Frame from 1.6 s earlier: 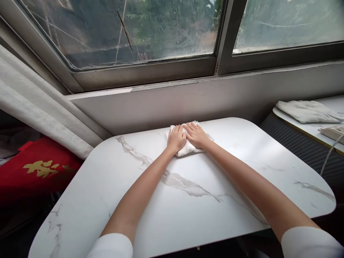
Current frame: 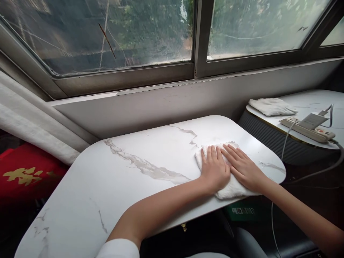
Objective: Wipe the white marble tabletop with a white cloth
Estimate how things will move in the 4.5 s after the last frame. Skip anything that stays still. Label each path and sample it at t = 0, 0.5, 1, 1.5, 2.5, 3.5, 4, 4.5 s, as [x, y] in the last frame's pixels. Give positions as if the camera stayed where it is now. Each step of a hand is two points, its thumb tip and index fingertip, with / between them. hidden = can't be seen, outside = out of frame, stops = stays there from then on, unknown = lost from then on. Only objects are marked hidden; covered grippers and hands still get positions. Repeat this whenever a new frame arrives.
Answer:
folded white cloth: [226, 171] [202, 136] [217, 126] [240, 146] [212, 159] [181, 134] [195, 172] [179, 201]
left hand: [226, 161]/[218, 148] [200, 128]/[197, 122] [215, 121]/[209, 116] [241, 139]/[231, 130] [212, 150]/[207, 139] [180, 129]/[178, 123] [195, 164]/[191, 150] [179, 193]/[178, 171]
right hand: [227, 163]/[220, 147] [202, 129]/[197, 123] [217, 120]/[212, 116] [241, 141]/[233, 130] [214, 150]/[208, 140] [183, 129]/[180, 123] [196, 165]/[190, 149] [183, 194]/[175, 172]

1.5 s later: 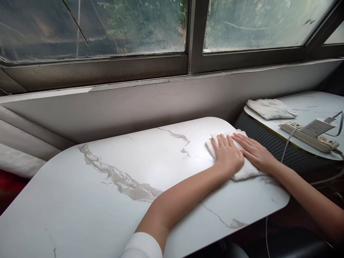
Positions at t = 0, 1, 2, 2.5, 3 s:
folded white cloth: [238, 156] [206, 172] [172, 139] [185, 191] [162, 235]
left hand: [239, 148]/[228, 136] [206, 161]/[201, 147] [171, 133]/[169, 126] [185, 180]/[182, 161] [163, 221]/[165, 189]
right hand: [239, 150]/[231, 136] [208, 161]/[202, 148] [175, 133]/[171, 126] [187, 181]/[180, 162] [168, 223]/[157, 199]

